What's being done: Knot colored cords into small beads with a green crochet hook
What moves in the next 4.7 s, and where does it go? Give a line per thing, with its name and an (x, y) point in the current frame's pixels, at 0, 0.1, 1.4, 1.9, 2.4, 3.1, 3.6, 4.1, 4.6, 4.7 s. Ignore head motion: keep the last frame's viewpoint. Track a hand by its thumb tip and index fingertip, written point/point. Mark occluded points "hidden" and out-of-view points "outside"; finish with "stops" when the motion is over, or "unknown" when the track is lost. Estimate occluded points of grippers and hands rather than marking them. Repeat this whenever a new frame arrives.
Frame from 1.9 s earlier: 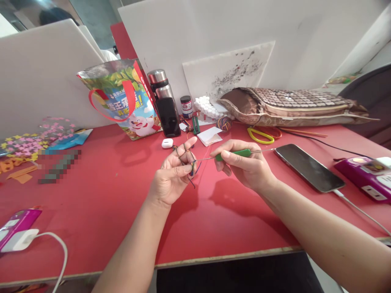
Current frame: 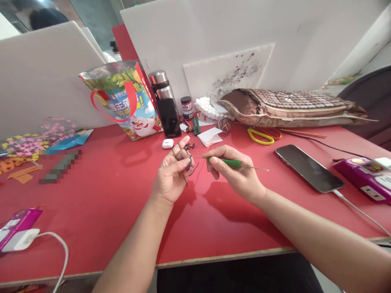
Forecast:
green crochet hook: (229, 163) (229, 161) (236, 154) (229, 157) (225, 165) (230, 162) (233, 158) (234, 153) (230, 154) (230, 155)
small knotted cord piece: (188, 165) (187, 166) (190, 170) (199, 165) (202, 164) (187, 167) (186, 170) (191, 168) (198, 167) (198, 167)
left hand: (192, 159)/(184, 133) (191, 161)/(184, 132) (194, 168)/(204, 146) (203, 156)/(195, 140) (203, 155)/(189, 137) (192, 161)/(189, 139) (189, 166)/(196, 145) (197, 164)/(198, 146) (202, 160)/(197, 139) (202, 160)/(196, 139)
right hand: (209, 158)/(205, 160) (211, 157)/(206, 160) (217, 153)/(217, 160) (212, 151)/(209, 157) (206, 158)/(205, 160) (211, 157)/(207, 163) (213, 156)/(213, 164) (216, 149)/(214, 156) (215, 148)/(211, 154) (214, 147)/(211, 154)

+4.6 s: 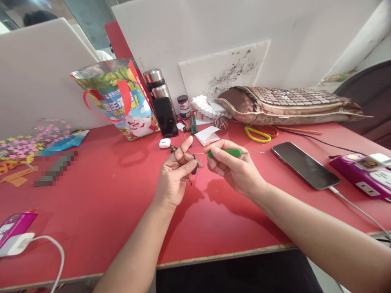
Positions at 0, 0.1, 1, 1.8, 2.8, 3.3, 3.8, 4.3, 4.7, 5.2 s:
green crochet hook: (226, 153) (226, 154) (226, 161) (229, 155) (229, 156) (229, 153) (224, 169) (219, 166) (222, 166) (220, 170)
small knotted cord piece: (194, 167) (195, 167) (181, 169) (182, 172) (183, 171) (187, 170) (199, 169) (196, 163) (195, 165) (193, 167)
left hand: (198, 160)/(193, 139) (198, 159)/(192, 138) (187, 164)/(188, 134) (186, 168)/(193, 140) (189, 168)/(191, 132) (193, 167)/(193, 144) (207, 169)/(204, 147) (207, 168)/(201, 147) (196, 159)/(196, 147) (203, 167)/(200, 147)
right hand: (210, 147)/(207, 154) (209, 147)/(207, 154) (206, 158)/(203, 162) (211, 151)/(208, 159) (209, 152)/(209, 160) (211, 150)/(209, 158) (200, 165)/(194, 167) (203, 160)/(195, 163) (203, 158)/(198, 164) (201, 165)/(198, 170)

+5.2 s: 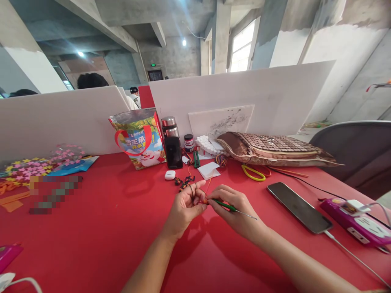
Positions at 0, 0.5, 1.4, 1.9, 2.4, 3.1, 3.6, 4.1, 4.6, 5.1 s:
green crochet hook: (226, 206) (228, 202) (232, 209) (232, 196) (237, 202) (238, 198) (244, 198) (245, 198) (245, 198) (245, 202)
small knotted cord piece: (202, 201) (205, 194) (212, 198) (211, 198) (215, 200) (216, 202) (217, 205) (215, 201) (213, 201) (212, 198)
left hand: (212, 202)/(207, 182) (213, 195)/(206, 183) (215, 197)/(206, 181) (214, 199)/(205, 195) (218, 200)/(208, 180) (218, 201)/(209, 181) (220, 204)/(214, 186) (216, 200)/(209, 182) (214, 200)/(206, 180) (214, 200)/(204, 180)
right hand: (209, 200)/(206, 205) (211, 195)/(209, 200) (219, 198)/(213, 195) (227, 191)/(218, 190) (219, 198)/(222, 198) (225, 192)/(223, 191) (236, 184)/(233, 198) (237, 183)/(234, 196) (236, 184)/(232, 197) (235, 187)/(228, 198)

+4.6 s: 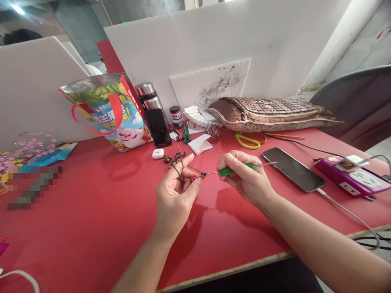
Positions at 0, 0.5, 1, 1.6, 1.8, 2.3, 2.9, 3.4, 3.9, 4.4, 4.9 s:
green crochet hook: (235, 169) (235, 173) (236, 191) (226, 189) (223, 204) (222, 211) (220, 203) (222, 189) (232, 170) (234, 170) (225, 171)
small knotted cord piece: (200, 177) (198, 174) (198, 172) (195, 174) (195, 174) (193, 173) (191, 172) (193, 174) (202, 188) (204, 190) (195, 173)
left hand: (201, 175)/(192, 155) (201, 175)/(190, 155) (201, 171)/(189, 157) (197, 173)/(188, 158) (196, 174)/(189, 162) (193, 173)/(186, 155) (188, 174)/(190, 154) (188, 176)/(191, 151) (201, 185)/(215, 170) (207, 189)/(209, 175) (204, 176)/(197, 154)
right hand: (223, 155)/(220, 170) (223, 158)/(216, 172) (214, 177)/(208, 187) (206, 184)/(199, 183) (198, 190)/(190, 182) (197, 189)/(190, 185) (199, 188)/(194, 187) (202, 181)/(200, 186) (209, 176)/(220, 183) (217, 174)/(220, 179) (212, 164)/(213, 172)

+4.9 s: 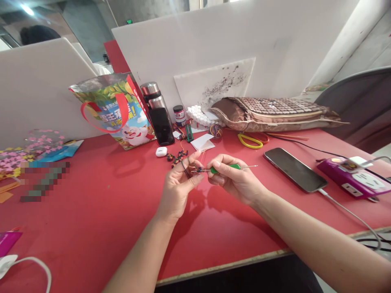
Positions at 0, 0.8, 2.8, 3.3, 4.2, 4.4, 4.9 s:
green crochet hook: (227, 168) (225, 185) (102, 133) (167, 156) (166, 155) (168, 156) (190, 165)
small knotted cord piece: (197, 170) (199, 178) (98, 154) (162, 161) (161, 160) (162, 160) (180, 165)
ball of multicolored cord: (216, 131) (216, 131) hidden (230, 144) (258, 166) (258, 166) (231, 152)
left hand: (206, 173)/(199, 152) (207, 177)/(202, 155) (93, 143)/(90, 125) (164, 155)/(161, 140) (162, 155)/(156, 141) (165, 155)/(160, 143) (183, 161)/(178, 149)
right hand: (214, 162)/(215, 170) (203, 184)/(196, 176) (205, 135)/(203, 142) (207, 94)/(205, 97) unknown

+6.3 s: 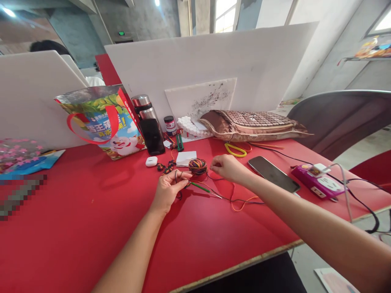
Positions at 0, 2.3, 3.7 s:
green crochet hook: (200, 187) (157, 163) (180, 172)
small knotted cord piece: (187, 183) (150, 172) (170, 175)
left hand: (191, 181)/(189, 178) (152, 168)/(145, 164) (170, 171)/(165, 166)

